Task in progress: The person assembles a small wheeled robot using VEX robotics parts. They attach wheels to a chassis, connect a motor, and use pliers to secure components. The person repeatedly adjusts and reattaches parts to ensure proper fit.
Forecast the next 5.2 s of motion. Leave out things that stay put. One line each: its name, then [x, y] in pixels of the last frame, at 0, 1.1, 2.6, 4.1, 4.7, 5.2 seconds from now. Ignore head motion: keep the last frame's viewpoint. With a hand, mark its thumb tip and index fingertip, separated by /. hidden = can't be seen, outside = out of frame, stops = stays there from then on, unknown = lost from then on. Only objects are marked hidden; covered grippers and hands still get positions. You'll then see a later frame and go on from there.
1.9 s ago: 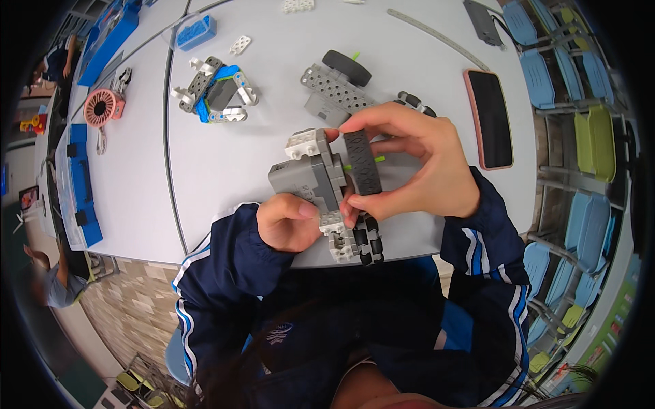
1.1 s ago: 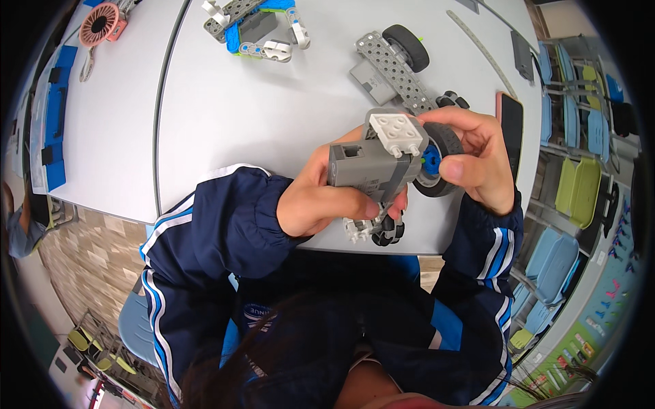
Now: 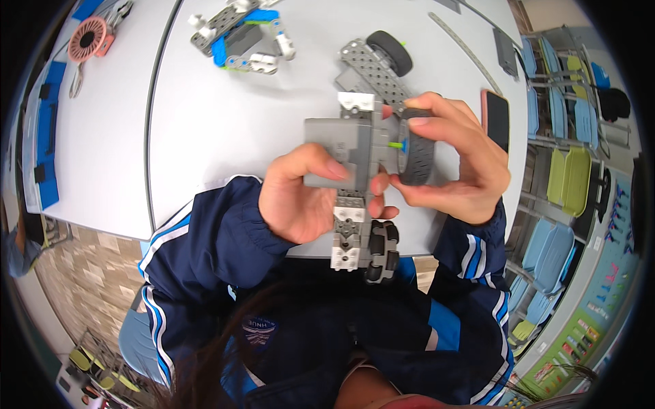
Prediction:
gray chassis beam with VEX motor and white connectors: [350, 164] [341, 167] [327, 142] [337, 156] [321, 155] [318, 183]
rubber tire wheel with blue hub: [416, 147] [412, 151] [445, 94] [406, 90] [401, 116] [376, 143]
black and gray omni wheel: [382, 252] [387, 224] [402, 199] [416, 210] [395, 221] [347, 238]
left hand: [331, 166]/[387, 125] [332, 207]/[362, 114] [344, 172]/[334, 70] [350, 185]/[351, 72] [305, 208]/[339, 93] [291, 182]/[341, 111]
right hand: [404, 179]/[411, 121] [408, 172]/[395, 124] [495, 84]/[428, 64] [450, 115]/[416, 68] [403, 162]/[417, 114] [360, 197]/[387, 115]

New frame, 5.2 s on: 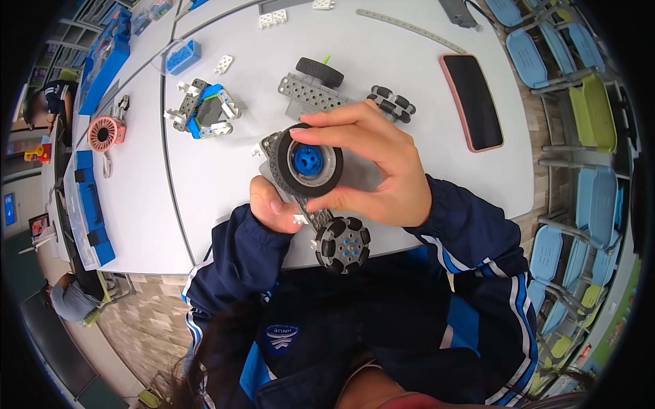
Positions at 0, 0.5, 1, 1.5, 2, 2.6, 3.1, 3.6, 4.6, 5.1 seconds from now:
gray chassis beam with VEX motor and white connectors: [305, 202] [305, 202] [304, 201] [302, 206] [293, 198] [271, 172] [247, 159] [246, 163] [259, 166] [264, 171]
rubber tire wheel with blue hub: [309, 161] [306, 157] [302, 159] [292, 161] [295, 152] [269, 132] [239, 116] [236, 119] [255, 123] [267, 126]
black and gray omni wheel: [342, 244] [342, 245] [344, 244] [332, 249] [325, 239] [338, 210] [329, 154] [328, 156] [341, 165] [348, 173]
left hand: [280, 208]/[309, 137] [285, 211]/[311, 136] [280, 206]/[314, 133] [274, 202]/[305, 137] [264, 200]/[311, 153] [240, 207]/[279, 137] [245, 198]/[247, 123] [250, 208]/[248, 125] [260, 217]/[267, 132] [268, 220]/[285, 137]
right hand: [318, 207]/[303, 137] [313, 199]/[299, 135] [311, 196]/[298, 138] [302, 197]/[289, 144] [303, 185]/[297, 142] [331, 139]/[329, 69] [392, 91]/[390, 60] [350, 166]/[331, 111] [341, 189]/[316, 147] [342, 199]/[323, 165]

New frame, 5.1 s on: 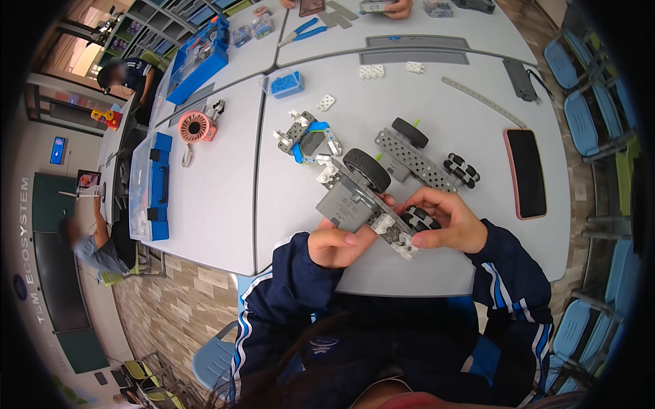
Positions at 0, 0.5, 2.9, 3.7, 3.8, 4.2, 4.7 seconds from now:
gray chassis beam with VEX motor and white connectors: [356, 206] [357, 208] [351, 209] [348, 218] [346, 218] [340, 226] [337, 186]
rubber tire wheel with blue hub: [366, 170] [369, 171] [361, 178] [353, 185] [354, 184] [355, 193] [337, 147]
black and gray omni wheel: [421, 222] [421, 224] [416, 241] [421, 237] [422, 235] [425, 240] [454, 190]
left hand: [350, 246]/[377, 182] [350, 246]/[377, 182] [373, 231]/[380, 206] [371, 238]/[378, 218] [372, 240]/[379, 220] [372, 252]/[382, 211] [345, 188]/[353, 171]
right hand: [412, 242]/[400, 211] [412, 246]/[401, 214] [400, 269]/[409, 225] [403, 267]/[416, 218] [405, 265]/[418, 214] [409, 269]/[420, 217] [435, 220]/[439, 161]

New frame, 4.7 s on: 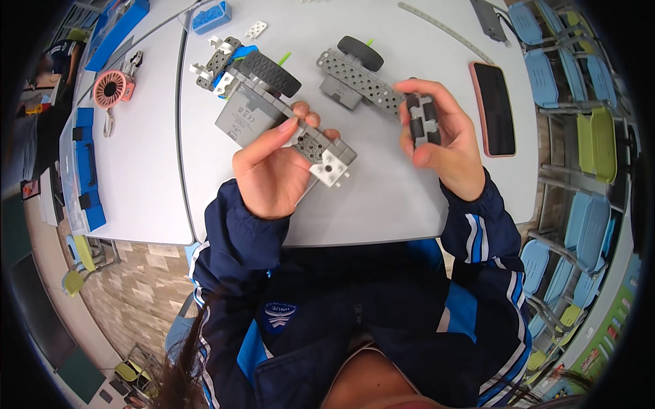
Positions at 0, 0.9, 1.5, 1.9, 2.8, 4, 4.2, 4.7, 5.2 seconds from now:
gray chassis beam with VEX motor and white connectors: [271, 123] [243, 135] [236, 137] [241, 142] [245, 153] [242, 153] [248, 153] [274, 149] [279, 149]
rubber tire wheel with blue hub: [269, 75] [237, 84] [252, 93] [266, 94] [272, 108] [253, 102] [259, 105] [296, 99] [304, 100]
black and gray omni wheel: [423, 122] [399, 158] hidden hidden hidden [403, 152] [403, 152] [392, 170] [381, 170]
tiny washer: hidden [359, 148] [360, 149] [359, 145] [354, 148] [325, 186] hidden hidden hidden
left hand: [282, 124]/[291, 102] [227, 122]/[262, 96] [249, 125]/[262, 119] [280, 136]/[277, 128] [283, 145]/[280, 141] [258, 140]/[279, 148] [265, 141]/[284, 152] [305, 135]/[311, 145] [318, 136]/[314, 130]
right hand: [400, 158]/[401, 88] [391, 143]/[404, 124] [378, 151]/[368, 150] [375, 140]/[372, 142] [368, 147]/[364, 146] [328, 190]/[328, 180] [347, 203]/[345, 168] [385, 177]/[399, 141] [402, 171]/[394, 145]

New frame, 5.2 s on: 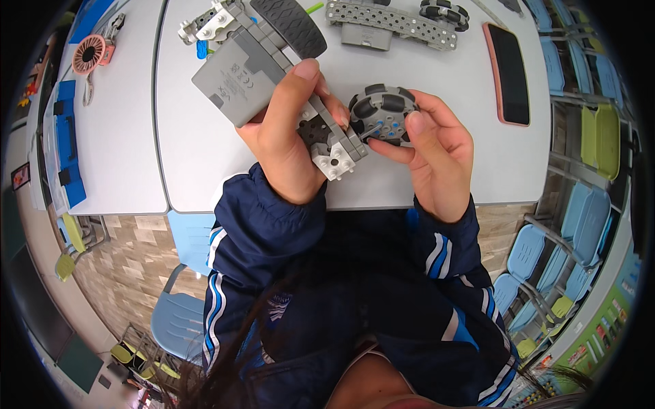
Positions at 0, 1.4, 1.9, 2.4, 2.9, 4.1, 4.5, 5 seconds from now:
gray chassis beam with VEX motor and white connectors: [256, 84] [268, 92] [262, 90] [271, 83] [307, 72] [318, 104] [320, 108] [343, 83]
rubber tire wheel with blue hub: [290, 26] [329, 40] [301, 28] [304, 27] [314, 12] [323, 34] [324, 37] [357, 27]
black and gray omni wheel: [384, 116] [379, 117] [382, 119] [381, 111] [421, 88] [431, 117] [433, 119] [424, 113]
left hand: [305, 65]/[301, 64] [337, 77]/[322, 69] [322, 72]/[319, 73] [332, 73]/[322, 70] [340, 92]/[330, 49] [364, 149]/[327, 66] [367, 153]/[336, 73] [383, 117]/[341, 57]
right hand: [409, 118]/[399, 90] [364, 161]/[402, 108] [325, 181]/[397, 113] [321, 179]/[386, 102] [367, 155]/[424, 60] [378, 168]/[428, 96] [383, 171]/[429, 96] [381, 173]/[413, 87]

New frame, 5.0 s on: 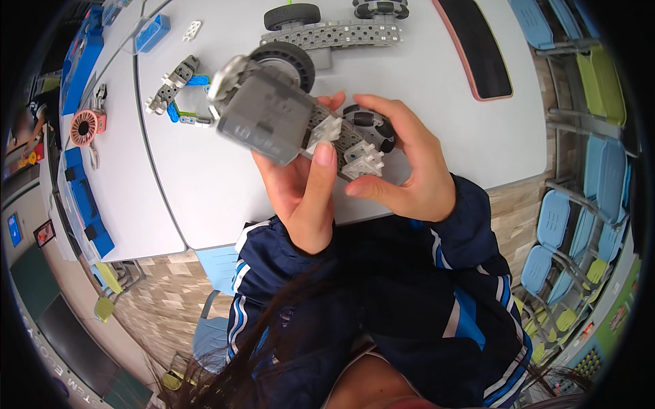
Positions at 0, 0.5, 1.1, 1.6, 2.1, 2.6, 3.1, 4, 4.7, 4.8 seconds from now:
gray chassis beam with VEX motor and white connectors: [285, 123] [301, 131] [309, 100] [309, 101] [308, 105] [295, 131] [320, 121] [311, 148] [314, 176] [328, 183]
rubber tire wheel with blue hub: [281, 65] [299, 83] [273, 110] [272, 112] [269, 113] [288, 75] [277, 108] [278, 113] [287, 156] [296, 175]
black and gray omni wheel: [369, 128] [370, 143] [367, 160] [358, 164] [362, 149] [377, 135] [393, 112] [380, 99] [359, 110] [359, 107]
left hand: [326, 146]/[281, 95] [347, 158]/[273, 114] [347, 130]/[285, 105] [351, 131]/[286, 107] [347, 127]/[281, 109] [335, 154]/[273, 105] [295, 149]/[269, 100] [292, 148]/[289, 119] [270, 191]/[311, 188] [286, 207]/[324, 220]
right hand: [348, 193]/[362, 99] [359, 186]/[365, 119] [357, 140]/[362, 133] [364, 139]/[365, 132] [413, 110]/[394, 82] [370, 199]/[380, 109] [402, 135]/[397, 122] [368, 168]/[373, 68] [363, 162]/[353, 123] [366, 147]/[359, 124]

